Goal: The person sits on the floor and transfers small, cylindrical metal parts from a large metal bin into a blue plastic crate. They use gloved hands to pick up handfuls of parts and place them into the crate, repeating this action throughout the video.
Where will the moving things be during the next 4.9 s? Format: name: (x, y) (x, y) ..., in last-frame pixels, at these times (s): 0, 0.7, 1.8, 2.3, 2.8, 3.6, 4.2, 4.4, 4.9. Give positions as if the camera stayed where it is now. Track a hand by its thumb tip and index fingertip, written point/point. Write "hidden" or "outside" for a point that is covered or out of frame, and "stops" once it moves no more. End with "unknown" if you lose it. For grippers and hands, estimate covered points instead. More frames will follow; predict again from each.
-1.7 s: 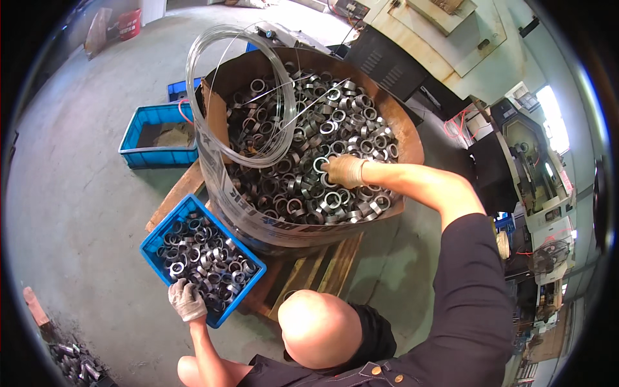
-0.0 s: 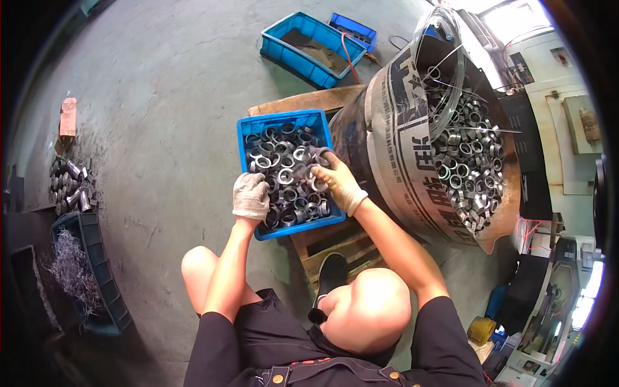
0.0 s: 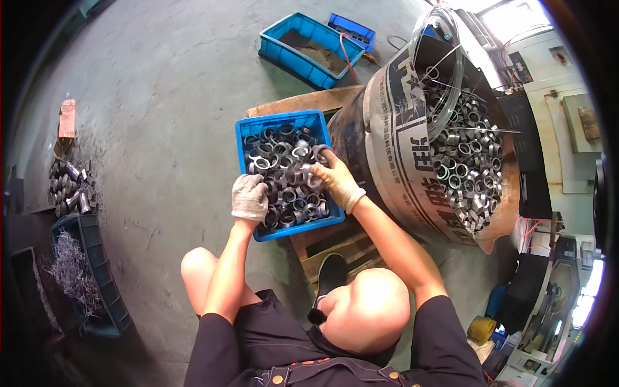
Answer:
handful of metal rings: hidden hidden hidden hidden (448, 210) (441, 209) (433, 206) (436, 207) (427, 205)
right hand: (310, 169)/(309, 155) (466, 229)/(466, 208) (457, 208)/(440, 192) (457, 210)/(437, 196) (453, 223)/(436, 200) (446, 218)/(433, 198) (430, 227)/(424, 212) (430, 225)/(430, 210) (424, 224)/(427, 216)

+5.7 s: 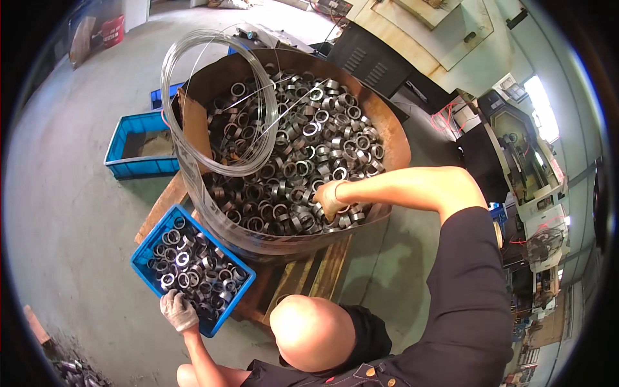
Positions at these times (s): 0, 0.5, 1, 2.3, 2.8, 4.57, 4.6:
handful of metal rings: (320, 202) (317, 198) (310, 172) (203, 288) hidden hidden hidden
right hand: (334, 219)/(315, 202) (332, 212)/(312, 194) (317, 188)/(300, 175) (211, 293)/(193, 282) (310, 186)/(299, 147) (278, 239)/(268, 232) (279, 239)/(269, 232)

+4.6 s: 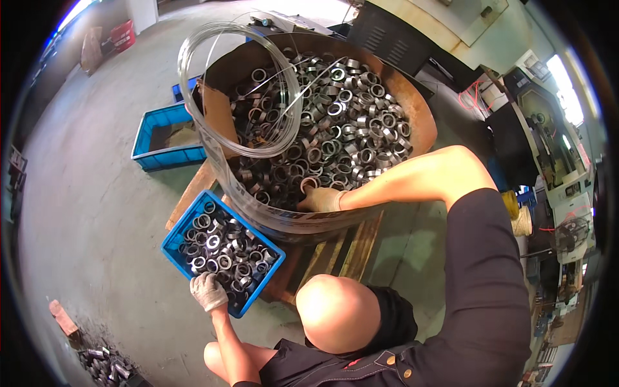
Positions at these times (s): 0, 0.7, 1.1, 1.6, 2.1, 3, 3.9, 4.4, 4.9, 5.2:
handful of metal rings: hidden (301, 200) (301, 199) (301, 192) (307, 144) (201, 244) hidden hidden hidden hidden
single metal ring: hidden hidden hidden hidden hidden (196, 312) (181, 292) (172, 281) hidden hidden
left hand: (215, 280)/(215, 277) (214, 281)/(214, 278) (215, 280)/(215, 277) (215, 279)/(215, 278) (214, 280)/(215, 278) (221, 274)/(219, 269) (207, 328)/(197, 321) (178, 285)/(167, 276) (232, 260)/(225, 250) (233, 263)/(225, 250)
right hand: (309, 219)/(299, 213) (305, 220)/(296, 208) (307, 220)/(296, 204) (312, 212)/(298, 191) (322, 153)/(298, 130) (185, 240)/(189, 230) (318, 282)/(293, 255) (375, 116)/(375, 86) (352, 116)/(340, 84) (352, 115)/(340, 86)

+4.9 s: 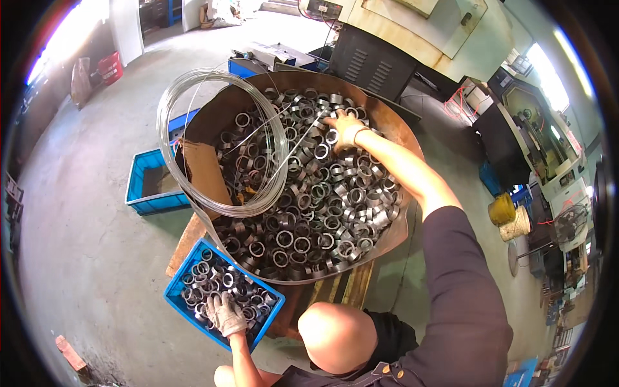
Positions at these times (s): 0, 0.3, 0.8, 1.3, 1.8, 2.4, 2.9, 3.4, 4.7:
handful of metal rings: hidden (334, 127) (334, 135) (337, 137) (356, 144) (258, 320) (228, 314) hidden hidden
left hand: (234, 304)/(227, 294) (235, 306)/(226, 295) (235, 306)/(226, 295) (236, 304)/(227, 293) (234, 304)/(225, 293) (234, 301)/(221, 290) (206, 317)/(195, 307) (235, 312)/(222, 301) (234, 313)/(222, 302)
right hand: (340, 153)/(324, 120) (339, 152)/(325, 121) (338, 149)/(326, 127) (341, 143)/(329, 129) (350, 142)/(341, 127) (275, 343)/(223, 308) (238, 326)/(221, 309) (332, 236)/(315, 218) (306, 256)/(284, 245)

